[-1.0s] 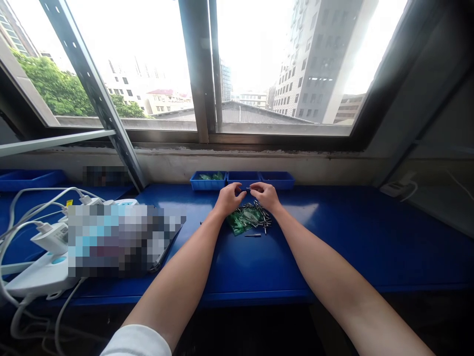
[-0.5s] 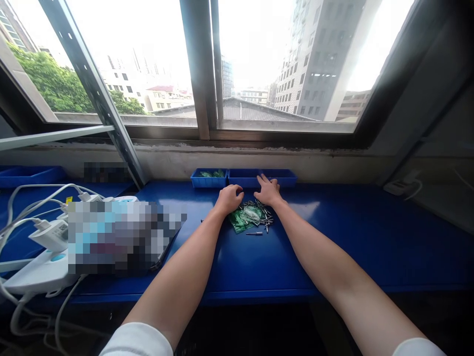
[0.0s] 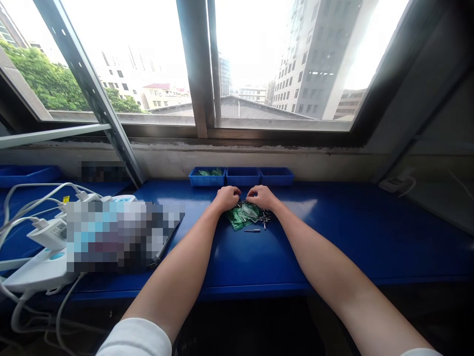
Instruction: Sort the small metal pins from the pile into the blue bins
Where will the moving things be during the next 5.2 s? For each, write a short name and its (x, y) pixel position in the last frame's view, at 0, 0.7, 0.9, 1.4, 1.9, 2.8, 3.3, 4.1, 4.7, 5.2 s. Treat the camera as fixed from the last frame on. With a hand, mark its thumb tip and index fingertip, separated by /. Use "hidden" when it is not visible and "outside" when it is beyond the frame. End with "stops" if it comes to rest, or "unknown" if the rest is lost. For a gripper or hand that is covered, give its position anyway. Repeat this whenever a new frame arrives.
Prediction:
left hand: (235, 196)/(241, 194) (246, 194)/(248, 190) (245, 189)/(247, 190) (246, 191)/(247, 191) (244, 187)/(246, 188) (237, 188)/(239, 186) (238, 189)/(240, 187) (237, 190)/(235, 189) (237, 190)/(236, 188) (232, 197)/(233, 197)
right hand: (248, 199)/(247, 200) (248, 191)/(248, 194) (247, 189)/(246, 189) (249, 188)/(248, 194) (249, 186)/(247, 188) (249, 184)/(248, 174) (260, 187)/(256, 183) (251, 192)/(250, 188) (252, 193)/(250, 188) (248, 196)/(248, 197)

